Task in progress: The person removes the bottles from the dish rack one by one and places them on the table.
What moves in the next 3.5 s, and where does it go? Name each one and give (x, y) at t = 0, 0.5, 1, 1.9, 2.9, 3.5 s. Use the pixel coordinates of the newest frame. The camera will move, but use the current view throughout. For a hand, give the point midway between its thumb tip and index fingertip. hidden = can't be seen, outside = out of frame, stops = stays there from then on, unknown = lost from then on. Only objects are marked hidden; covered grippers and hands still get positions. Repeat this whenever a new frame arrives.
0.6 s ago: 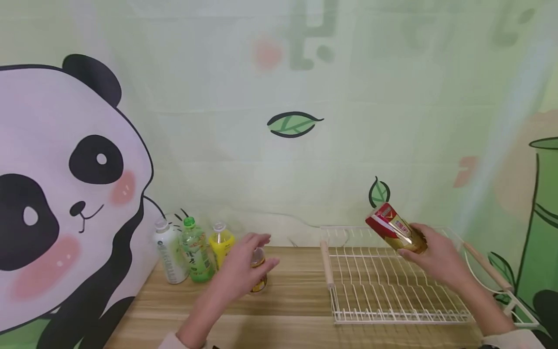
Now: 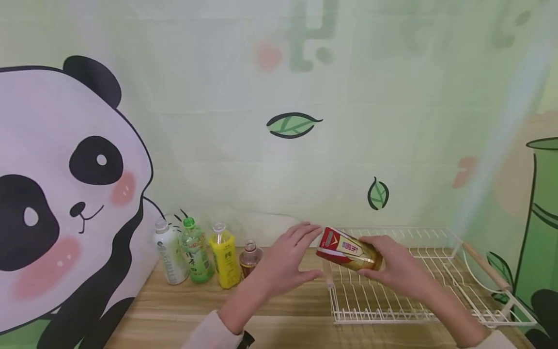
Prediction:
amber tea bottle with red label: (349, 251) (337, 270) (328, 272) (311, 260) (294, 268) (293, 267)
left hand: (317, 245) (319, 259) (316, 263) (305, 256) (290, 261) (288, 260)
right hand: (350, 249) (333, 264) (324, 265) (357, 265) (356, 298) (358, 300)

